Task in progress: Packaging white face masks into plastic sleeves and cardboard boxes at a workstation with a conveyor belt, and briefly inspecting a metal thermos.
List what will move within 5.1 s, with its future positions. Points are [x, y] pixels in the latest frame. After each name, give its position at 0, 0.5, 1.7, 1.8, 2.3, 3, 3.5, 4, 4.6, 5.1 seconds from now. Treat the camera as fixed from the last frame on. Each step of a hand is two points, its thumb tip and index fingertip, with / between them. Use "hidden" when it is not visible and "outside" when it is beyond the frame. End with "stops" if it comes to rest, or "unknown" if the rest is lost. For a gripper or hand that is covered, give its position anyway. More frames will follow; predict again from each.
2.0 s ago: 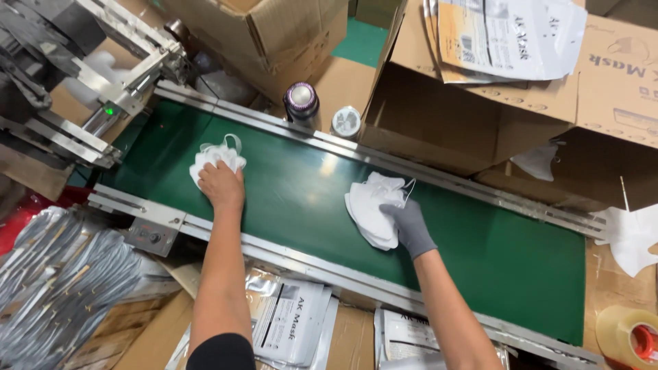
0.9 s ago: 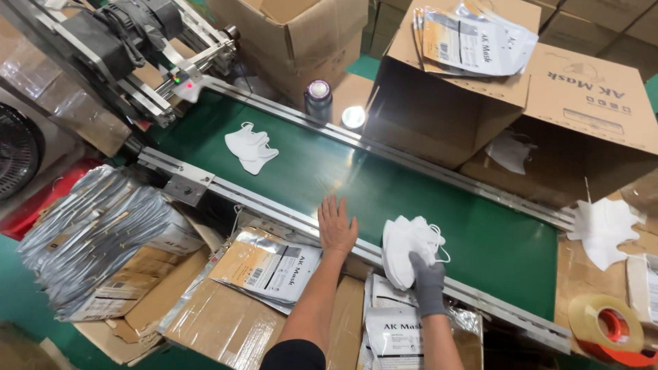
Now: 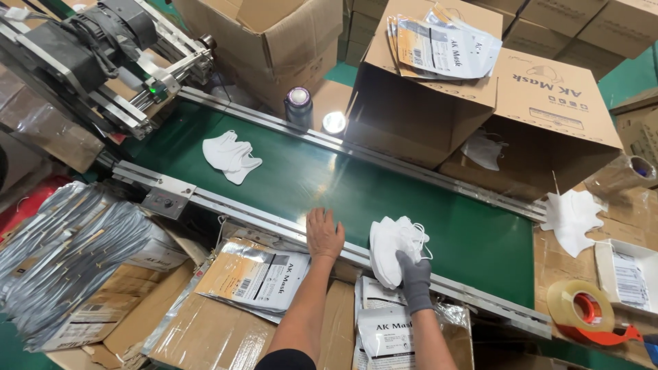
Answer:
stack of white face masks: [396, 249] [395, 244] [323, 207] [318, 217] [387, 219] [287, 288] [312, 280] [333, 294] hidden hidden
AK Mask plastic sleeve: [253, 276] [253, 276] [253, 276] [253, 276] [247, 284] [256, 307] [257, 300] [294, 293] [342, 273] [329, 342]
left hand: [339, 224]/[329, 210] [346, 226]/[337, 207] [318, 217]/[301, 194] [321, 228]/[303, 190] [280, 300]/[277, 296] [294, 308]/[288, 292] [285, 313]/[284, 307] [318, 296]/[317, 297] [334, 308]/[348, 303] [322, 286]/[319, 286]
right hand: [399, 252]/[405, 244] [399, 248]/[402, 239] [328, 222]/[332, 206] [325, 228]/[333, 202] [355, 227]/[358, 215] [298, 289]/[292, 282] [323, 286]/[319, 276] [331, 300]/[350, 280] [354, 291]/[360, 270] [344, 331]/[368, 300]

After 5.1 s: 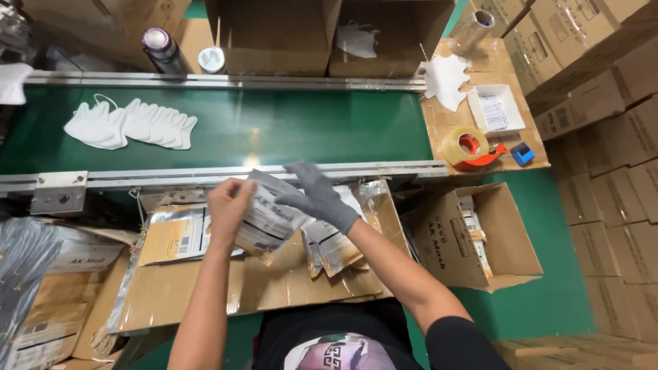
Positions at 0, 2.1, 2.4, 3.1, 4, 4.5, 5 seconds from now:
bunch of filled AK Mask packets: [335, 238] [511, 217] [460, 250] [437, 255] [441, 245] [484, 251] [484, 251]
right hand: [273, 197]/[284, 169] [513, 226]/[515, 211] [454, 246]/[457, 243] [445, 279]/[441, 280] [448, 245]/[448, 242] unknown

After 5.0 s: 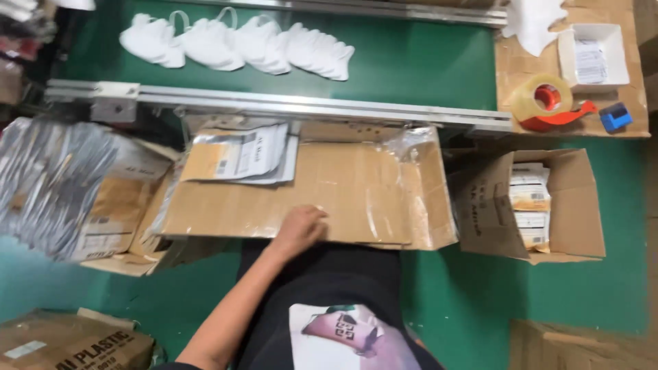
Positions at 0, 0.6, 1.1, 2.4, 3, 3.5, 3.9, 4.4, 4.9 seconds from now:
stack of white face masks: [288, 49] [288, 49] [304, 61] [263, 49] [270, 83] [305, 93] [284, 130] [286, 145] hidden
AK Mask plastic sleeve: [234, 154] [234, 154] [234, 154] [234, 154] [234, 154] [233, 171] [236, 171] [248, 139] [285, 121]
left hand: [322, 227]/[325, 216] [253, 167]/[252, 158] [284, 70]/[274, 66] [259, 65]/[247, 49] [276, 98]/[253, 66] [262, 171]/[259, 172] [268, 169]/[265, 163] [276, 142]/[275, 143] [279, 152]/[299, 150]

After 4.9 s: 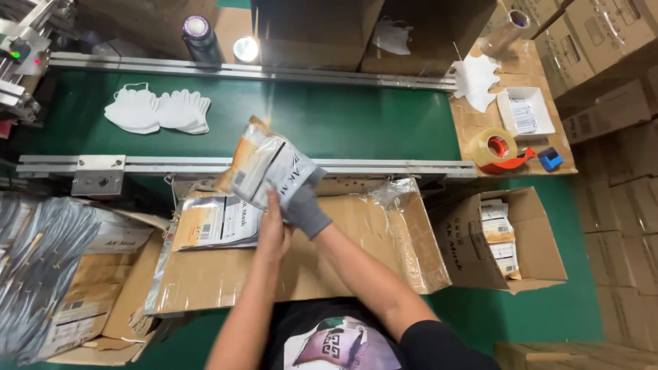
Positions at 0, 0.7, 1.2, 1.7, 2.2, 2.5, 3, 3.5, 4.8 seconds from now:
AK Mask plastic sleeve: [267, 166] [292, 198] [343, 188] stops
steel thermos: [204, 45] [204, 45] [204, 45] [208, 36] [200, 1] [286, 108] [337, 243] [337, 230] [520, 369]
purple and steel thermos lid: [195, 28] [195, 28] [195, 28] [201, 21] outside [268, 73] [333, 215] [314, 226] [211, 213]
left hand: [268, 195]/[285, 192] [276, 171]/[275, 172] [269, 164]/[252, 151] [225, 39]/[181, 10] [221, 8]/outside [301, 101]/[262, 72] [351, 236]/[352, 200] [335, 219]/[308, 198] [212, 203]/[199, 194]
right hand: [277, 190]/[272, 177] [282, 183]/[289, 185] [358, 186]/[368, 181] [351, 161]/[356, 165] [328, 127]/[331, 120] [268, 117]/[293, 63] [332, 270]/[327, 213] [321, 259]/[350, 203] outside

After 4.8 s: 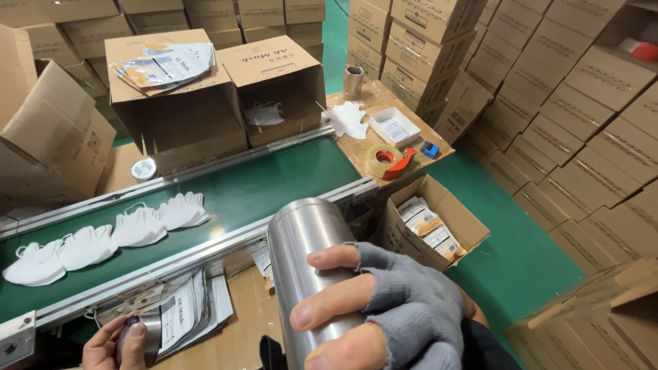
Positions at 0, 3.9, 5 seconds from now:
steel thermos: [317, 277] [351, 222] [259, 273]
purple and steel thermos lid: [140, 335] [134, 312] [211, 277]
left hand: [138, 324]/[124, 323] [116, 314]/[106, 297] [224, 281]/[201, 255]
right hand: outside [336, 330]/[373, 333] [264, 305]/[251, 250]

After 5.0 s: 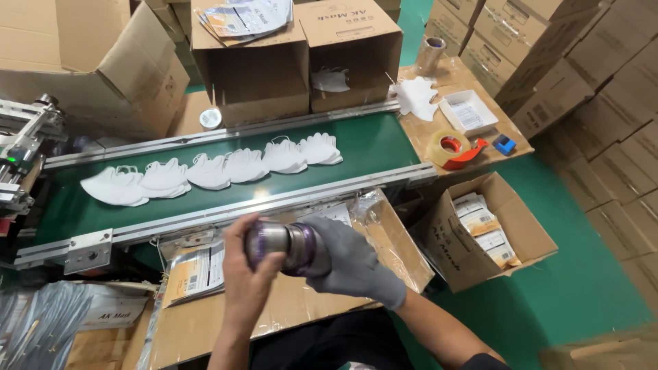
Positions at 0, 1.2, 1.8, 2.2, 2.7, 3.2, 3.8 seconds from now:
steel thermos: [311, 250] [206, 167] [167, 104] [173, 107] [185, 106] stops
purple and steel thermos lid: [265, 245] [173, 157] [158, 100] [163, 104] [171, 101] stops
stack of white face masks: [320, 150] [320, 150] [320, 150] [320, 150] [365, 151] [308, 148] [344, 148]
small bunch of white face masks: [246, 165] [246, 165] [246, 165] [246, 165] [246, 165] [246, 165] [286, 97]
left hand: [275, 247]/[255, 215] [205, 177]/[169, 158] [182, 113]/[148, 101] [178, 126]/[155, 117] [291, 173]/[288, 165] [330, 190]/[321, 181] [292, 180]/[286, 178]
right hand: [307, 276]/[304, 221] [244, 213]/[255, 162] [322, 201]/[328, 190] [348, 168]/[351, 169] [344, 157]/[358, 152] [311, 148]/[318, 149] [323, 165]/[335, 146]

